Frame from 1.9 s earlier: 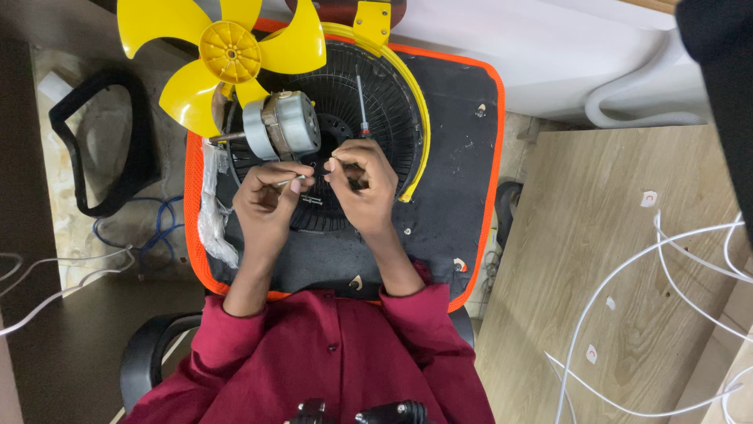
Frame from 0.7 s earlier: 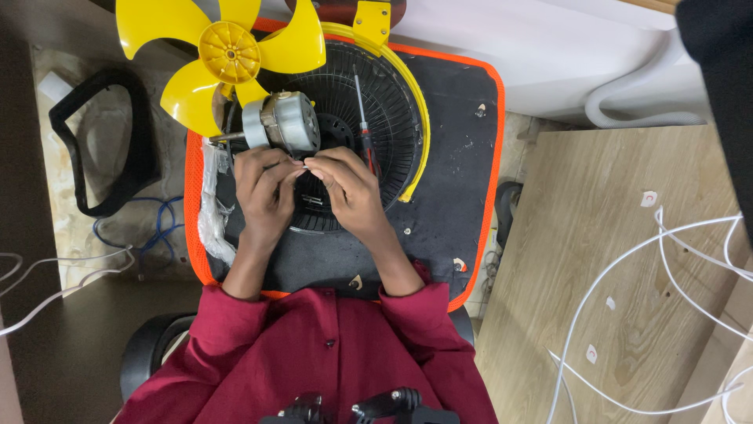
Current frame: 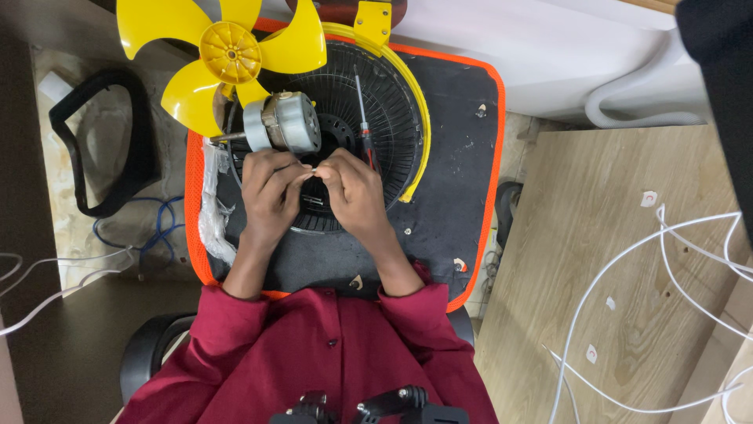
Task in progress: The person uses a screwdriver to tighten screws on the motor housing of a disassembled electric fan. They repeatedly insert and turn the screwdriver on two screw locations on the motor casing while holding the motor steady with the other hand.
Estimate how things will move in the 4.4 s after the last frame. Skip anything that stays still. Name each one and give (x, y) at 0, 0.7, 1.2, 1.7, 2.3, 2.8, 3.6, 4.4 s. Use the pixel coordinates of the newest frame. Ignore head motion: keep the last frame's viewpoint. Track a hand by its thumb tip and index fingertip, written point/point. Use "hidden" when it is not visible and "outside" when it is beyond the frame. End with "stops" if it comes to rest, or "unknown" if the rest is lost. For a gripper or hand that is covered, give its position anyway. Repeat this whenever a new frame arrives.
left hand: (307, 172)/(302, 168) (300, 168)/(296, 164) (299, 168)/(295, 165) (299, 168)/(295, 164) (299, 168)/(297, 164) (298, 167)/(298, 163) (292, 164)/(292, 158) (291, 167)/(292, 164)
right hand: (318, 165)/(319, 169) (308, 179)/(307, 160) stops

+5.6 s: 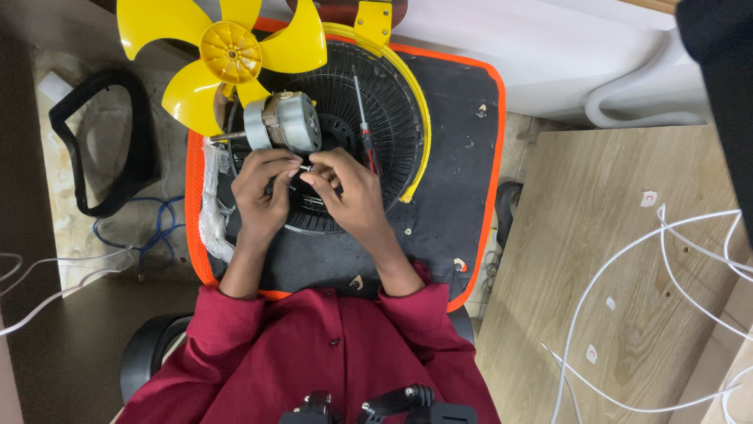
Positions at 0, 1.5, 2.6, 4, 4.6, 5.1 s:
small silver screw: (304, 167) (329, 203) stops
small silver screw: (313, 200) (316, 201) (326, 179) stops
left hand: (292, 165)/(294, 163) (311, 204)/(310, 196) (325, 189)/(318, 176) (320, 183)/(318, 165) (321, 182)/(320, 178) (325, 190)/(315, 170)
right hand: (304, 175)/(312, 158) (332, 193)/(329, 189) (330, 182)/(330, 175) stops

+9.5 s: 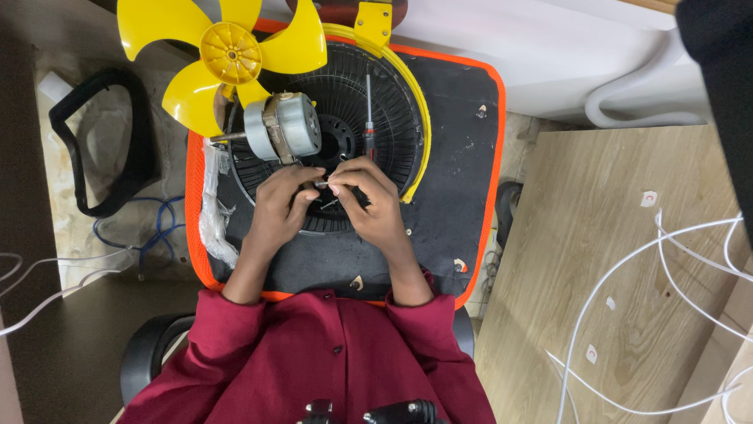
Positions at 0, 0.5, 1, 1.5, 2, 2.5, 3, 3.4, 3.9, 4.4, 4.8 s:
small silver screw: (322, 184) (322, 184) (323, 184) (323, 182) (322, 183) (323, 183) (325, 182) (331, 175) (334, 180) (334, 168) hidden
left hand: (320, 189)/(318, 172) (324, 189)/(313, 175) (321, 187)/(316, 177) (316, 182)/(319, 174) (317, 185)/(316, 172) (317, 184)/(321, 171) (318, 181)/(320, 180) (298, 177)/(306, 169) (228, 171)/(240, 166) (233, 123)/(232, 120) (253, 137)/(253, 137)
right hand: (331, 185)/(331, 181) (331, 185)/(332, 181) (331, 185)/(332, 181) (330, 185)/(332, 180) (331, 185)/(331, 181) (332, 186)/(332, 182) (332, 185)/(332, 181) (340, 177)/(340, 170) (344, 178)/(336, 172) (337, 139)/(337, 128) (310, 142)/(313, 113)

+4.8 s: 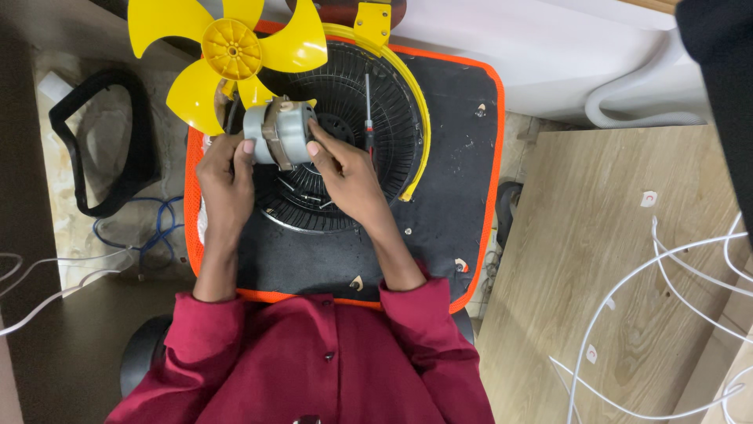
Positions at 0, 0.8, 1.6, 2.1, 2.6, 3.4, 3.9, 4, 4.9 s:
silver fan motor: (280, 133) (311, 143) (312, 143) (311, 140) (311, 138) (312, 135) stops
small silver screw: hidden hidden (347, 181) (317, 165) (314, 167) (306, 162) (306, 153) stops
left hand: (251, 141)/(251, 140) (294, 170)/(269, 138) (308, 174)/(299, 151) (308, 171)/(293, 150) (306, 170)/(292, 147) (303, 165)/(293, 154) (287, 164)/(294, 142) (282, 162)/(283, 140) (292, 156)/(288, 146)
right hand: (308, 146)/(311, 117) (351, 172)/(339, 144) (349, 169)/(352, 141) (330, 173)/(335, 154) (319, 171)/(323, 152) (315, 168)/(318, 144) (310, 169)/(319, 138) (310, 163)/(308, 141) (313, 161)/(312, 147)

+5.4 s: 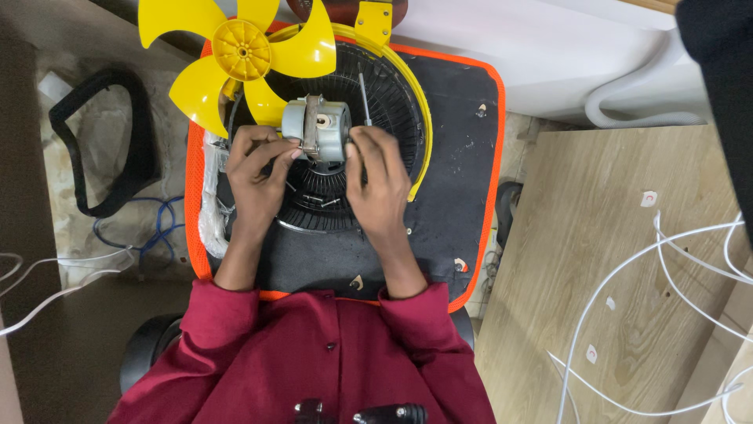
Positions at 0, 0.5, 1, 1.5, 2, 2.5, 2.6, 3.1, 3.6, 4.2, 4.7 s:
red and black screwdriver: (367, 119) (359, 123) (384, 121) (423, 162) (410, 148) (410, 148) (410, 148) (407, 147) (402, 141) stops
right hand: (350, 144)/(355, 129) (366, 154)/(374, 127) (390, 153)/(398, 127) (475, 167)/(511, 138) (467, 148)/(489, 128) (467, 147)/(488, 125) (466, 147)/(488, 125) (463, 146)/(492, 130) (441, 152)/(483, 130) (436, 149)/(477, 128) (437, 144)/(484, 125)

